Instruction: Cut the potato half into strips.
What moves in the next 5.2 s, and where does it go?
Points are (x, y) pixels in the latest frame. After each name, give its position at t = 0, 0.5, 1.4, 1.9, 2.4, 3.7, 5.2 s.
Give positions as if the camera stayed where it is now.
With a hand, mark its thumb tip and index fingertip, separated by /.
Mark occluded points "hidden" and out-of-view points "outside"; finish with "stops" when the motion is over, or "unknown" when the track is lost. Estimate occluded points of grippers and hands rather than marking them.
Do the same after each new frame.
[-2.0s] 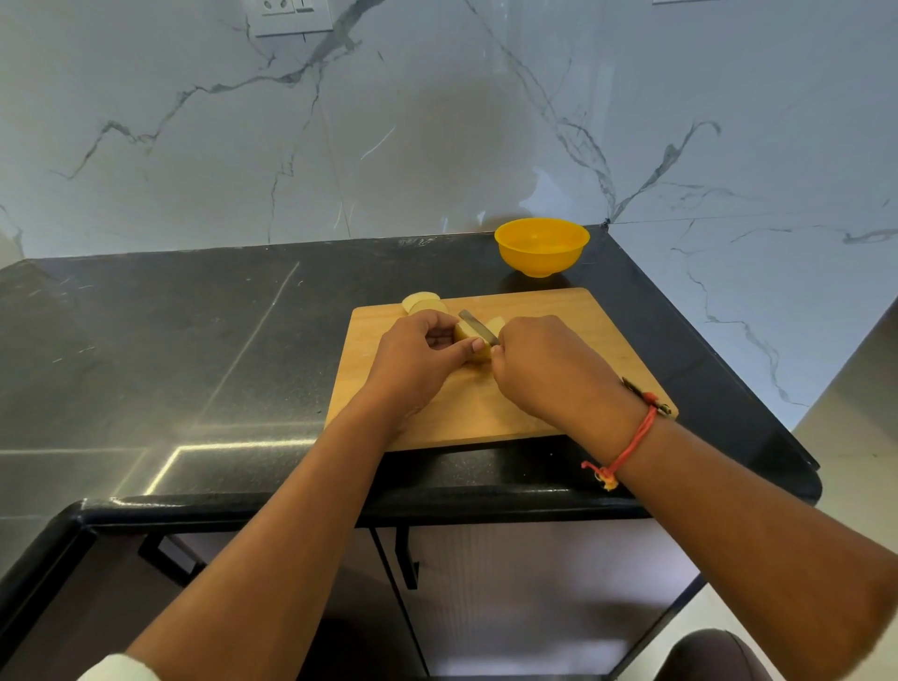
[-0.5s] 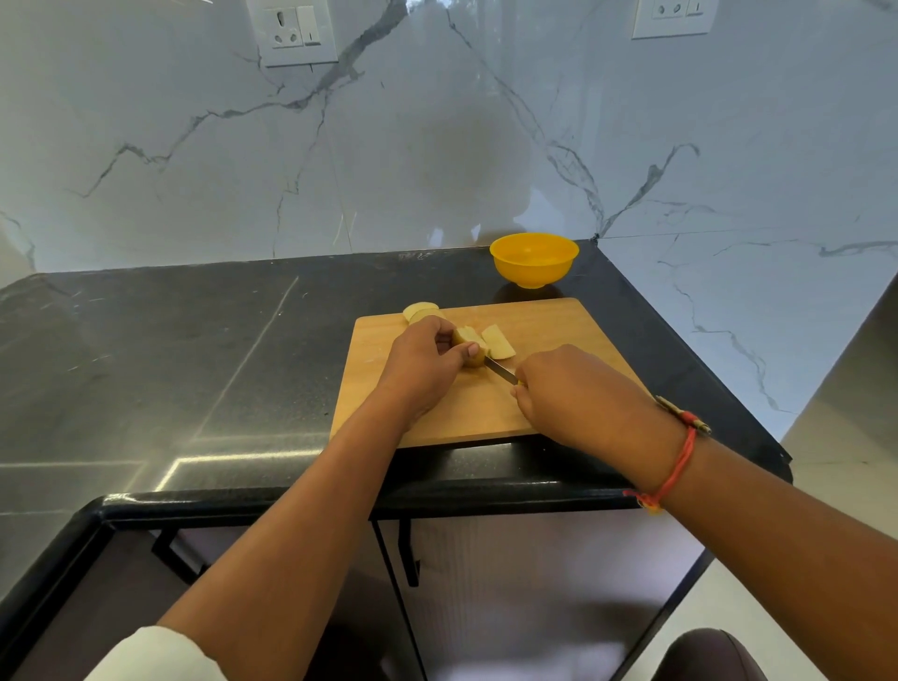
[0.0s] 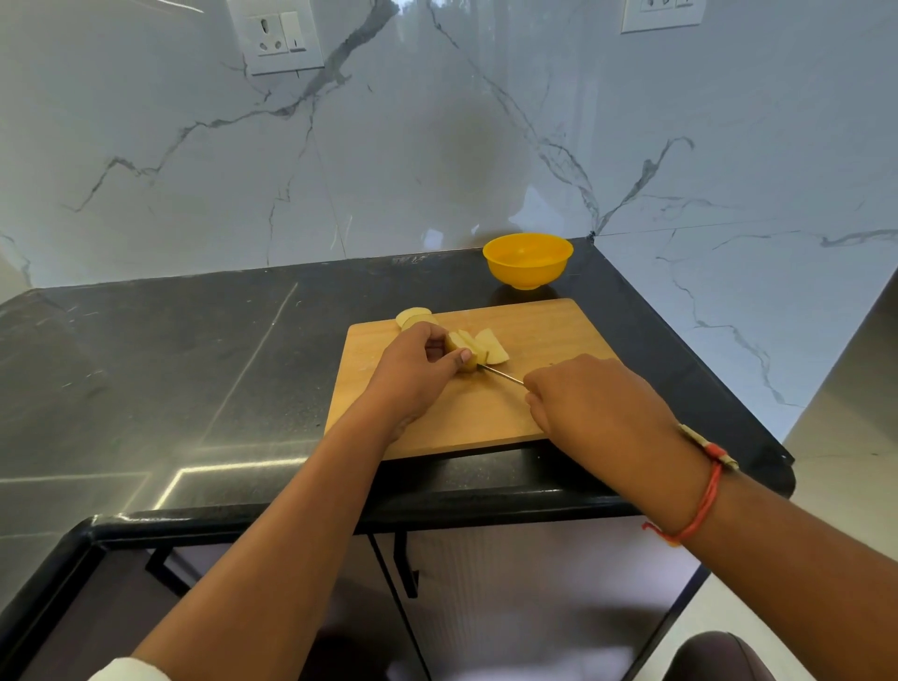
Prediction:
small knife with yellow handle: (507, 376) (503, 365) (479, 352) (469, 362) (465, 357) (451, 354) (464, 368)
potato half: (460, 350) (456, 346) (451, 349) (435, 357) stops
left hand: (467, 348)/(452, 333) (468, 350)/(451, 331) (457, 354)/(441, 340) (447, 370)/(423, 338) (451, 362)/(421, 333) (450, 367)/(422, 340) (455, 369)/(429, 330)
right hand: (529, 389)/(529, 395) (510, 371)/(513, 382) (483, 358)/(489, 365) (477, 369)/(476, 377) (471, 361)/(474, 364) (467, 367)/(466, 361) (473, 377)/(477, 370)

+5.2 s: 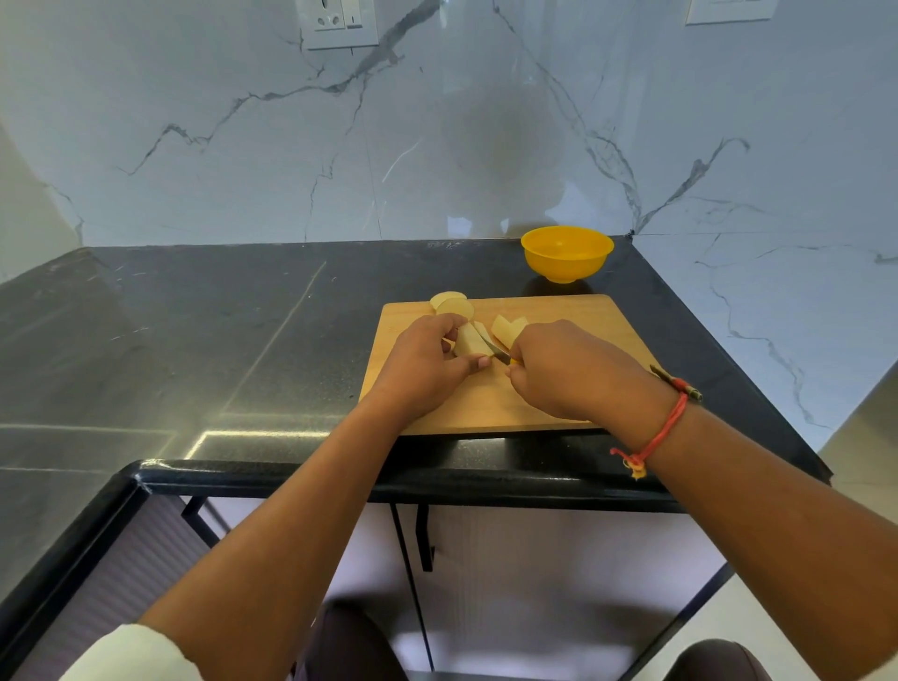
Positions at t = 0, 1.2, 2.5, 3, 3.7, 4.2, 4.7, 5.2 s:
small knife with yellow handle: (500, 352) (517, 353) (466, 340) (467, 342) (483, 364) (487, 364) (492, 361) (499, 365)
potato half: (469, 343) (460, 343) (455, 344) (457, 344) (456, 344) (456, 343) (435, 342) (440, 355)
left hand: (489, 354)/(465, 314) (479, 357)/(452, 316) (473, 360)/(448, 336) (475, 359)/(448, 328) (470, 353)/(451, 322) (466, 351)/(454, 326) (453, 358)/(444, 318) (462, 372)/(439, 339)
right hand: (508, 362)/(511, 356) (525, 361)/(525, 372) (476, 352)/(480, 348) (472, 354)/(481, 353) (491, 374)/(493, 373) (525, 385)/(522, 397) (519, 370)/(516, 387) (510, 369)/(501, 369)

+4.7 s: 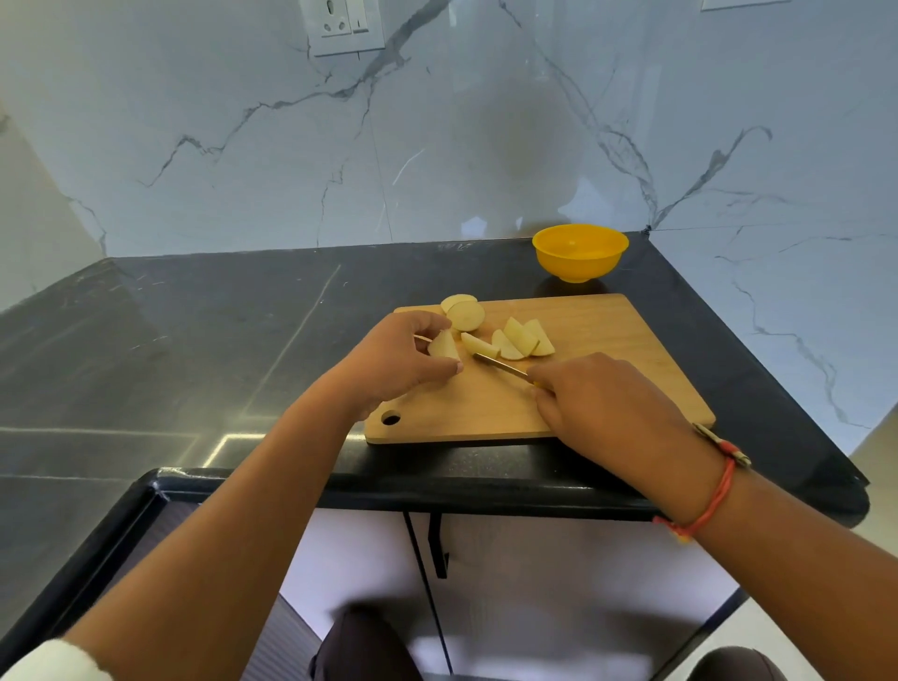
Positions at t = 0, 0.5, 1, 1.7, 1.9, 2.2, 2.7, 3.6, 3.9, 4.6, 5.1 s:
small knife with yellow handle: (502, 366) (510, 370) (474, 357) (459, 357) (458, 361) (460, 363) (461, 366) (487, 382) (493, 368) (539, 350) (545, 348)
potato half: (445, 347) (450, 361) (454, 363) (454, 365) (454, 369) (457, 371) (453, 368) (453, 363) (449, 363) (455, 368) (449, 357)
left hand: (463, 363)/(454, 323) (473, 377)/(449, 344) (455, 371)/(443, 350) (458, 372)/(445, 355) (458, 372)/(445, 355) (458, 371)/(449, 364) (457, 372)/(445, 362) (460, 375)/(445, 353) (465, 377)/(444, 355) (457, 376)/(458, 340) (472, 364)/(483, 346)
right hand: (530, 375)/(528, 393) (521, 374)/(513, 375) (480, 363)/(482, 361) (474, 369)/(473, 366) (468, 368)/(477, 364) (478, 376)/(481, 367) (478, 378)/(479, 373) (547, 420)/(514, 390) (541, 383)/(513, 361) (551, 365)/(543, 342) (554, 362)/(548, 342)

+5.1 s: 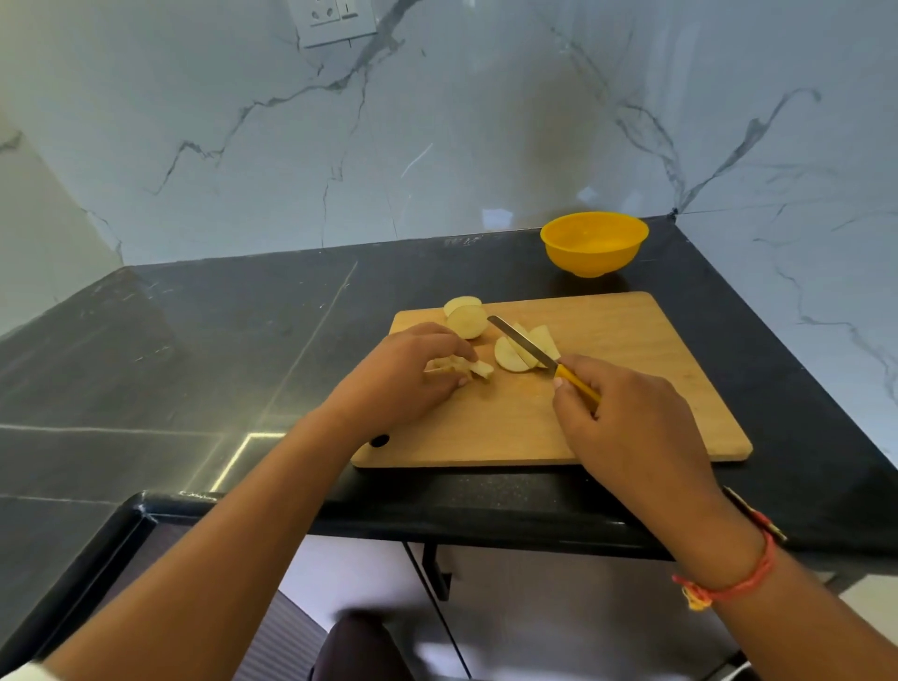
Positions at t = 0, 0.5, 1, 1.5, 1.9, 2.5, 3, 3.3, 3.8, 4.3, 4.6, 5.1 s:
small knife with yellow handle: (544, 359) (542, 360) (559, 351) (563, 346) (544, 366) (501, 355) (501, 364) (495, 366) (507, 372) (506, 375) (505, 378) (538, 399)
half-moon potato slice: (478, 368) (486, 375) (513, 368) (522, 387) (518, 381) (489, 377) (489, 380) (493, 380) (498, 381) (498, 383) (500, 385) (493, 375)
left hand: (468, 376)/(481, 355) (487, 373)/(485, 348) (528, 360)/(507, 349) (523, 391)/(512, 356) (531, 391)/(510, 370) (511, 384)/(484, 359) (503, 380)/(477, 360) (503, 374)/(478, 361) (517, 373)/(487, 364) (508, 376)/(490, 379) stops
right hand: (554, 377)/(549, 352) (553, 376)/(550, 374) (565, 366)/(559, 355) (566, 363)/(565, 334) (552, 376)/(544, 348) (511, 362)/(496, 362) (515, 374)/(501, 356) (510, 382)/(501, 363) (516, 379)/(495, 354) (512, 380)/(485, 356) (518, 385)/(490, 365) (567, 422)/(516, 377)

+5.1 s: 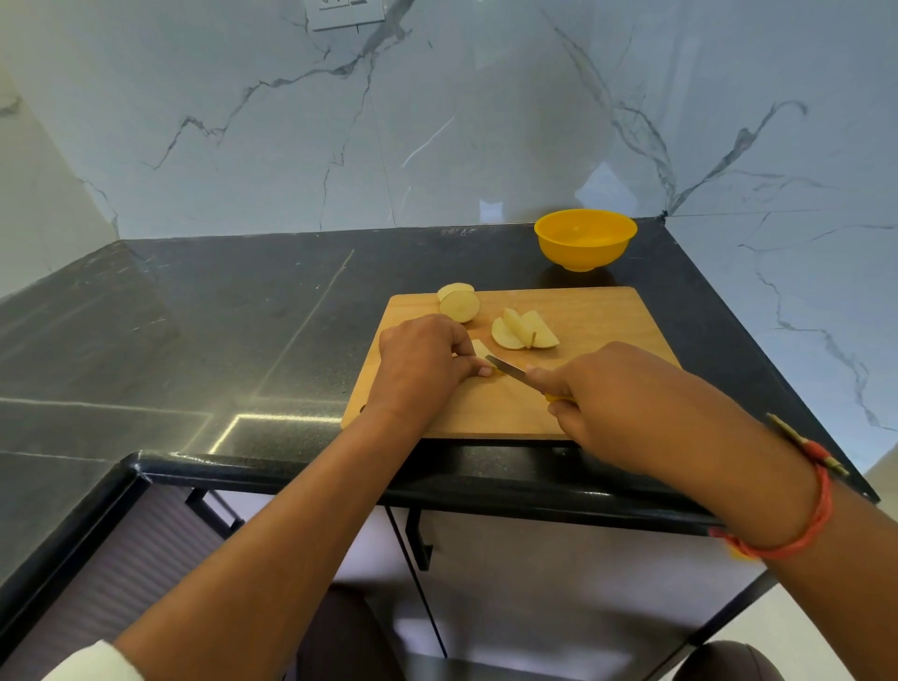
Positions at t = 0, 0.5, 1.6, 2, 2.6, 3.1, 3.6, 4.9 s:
small knife with yellow handle: (522, 376) (531, 375) (542, 329) (546, 329) (544, 330) (510, 341) (495, 337) (499, 342)
half-moon potato slice: (505, 334) (505, 334) (505, 334) (503, 335) (494, 346) (497, 351) stops
half-moon potato slice: (481, 354) (487, 357) (454, 342) hidden hidden hidden hidden hidden
left hand: (494, 357)/(476, 361) (485, 361)/(474, 355) (480, 340)/(465, 329) (526, 342)/(515, 309) (517, 357)/(499, 305) (499, 359)/(494, 349) (492, 358)/(498, 355) (475, 361)/(502, 351)
right hand: (547, 398)/(502, 355) (592, 385)/(544, 369) (548, 342)/(546, 309) (552, 346)/(551, 311) (547, 345)/(545, 309) (534, 349)/(513, 318) (520, 346)/(504, 317) (515, 367)/(505, 338)

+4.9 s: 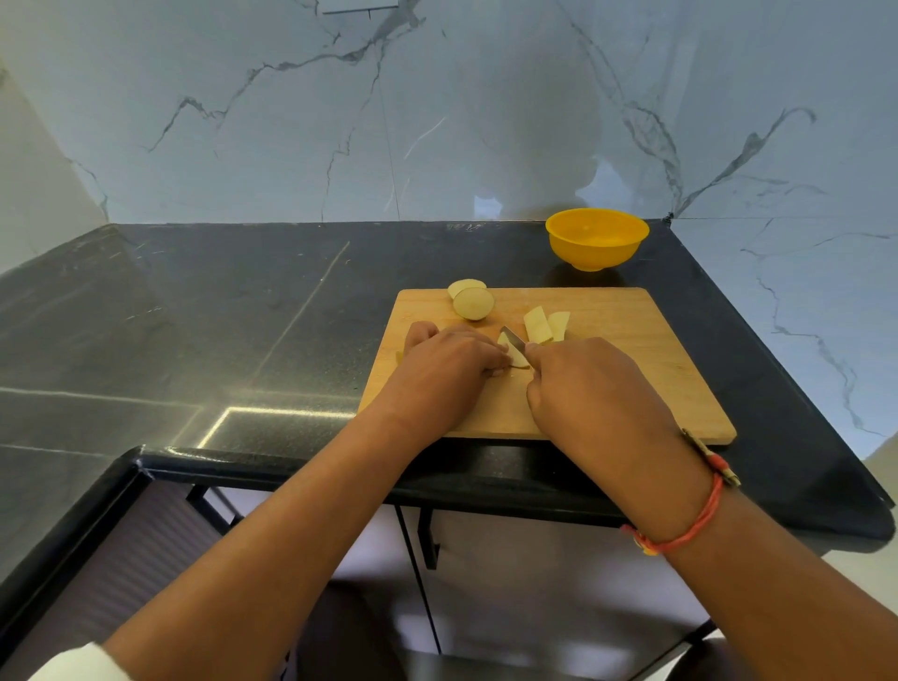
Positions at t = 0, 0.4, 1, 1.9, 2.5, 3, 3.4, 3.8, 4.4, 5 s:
small knife with yellow handle: (516, 341) (540, 368) (582, 348) (586, 327) (587, 321) (553, 354) (551, 347) (532, 345) (536, 351) (582, 399)
half-moon potato slice: (537, 324) (537, 324) (537, 324) (541, 327) (525, 354) (524, 361) (532, 359) stops
left hand: (490, 360)/(517, 350) (494, 358)/(517, 352) (518, 357)/(528, 336) (534, 337)/(557, 308) (525, 360)/(529, 352) (538, 373)/(509, 345) (536, 369)/(520, 342) (533, 367)/(521, 344) (536, 368)/(524, 355) (536, 367)/(524, 353)
right hand: (533, 367)/(521, 337) (562, 402)/(548, 385) (613, 389)/(588, 338) (592, 342)/(592, 304) (592, 340)/(593, 302) (564, 355)/(549, 319) (566, 346)/(548, 320) (551, 379)/(539, 345) (565, 403)/(551, 363) (633, 466)/(581, 407)

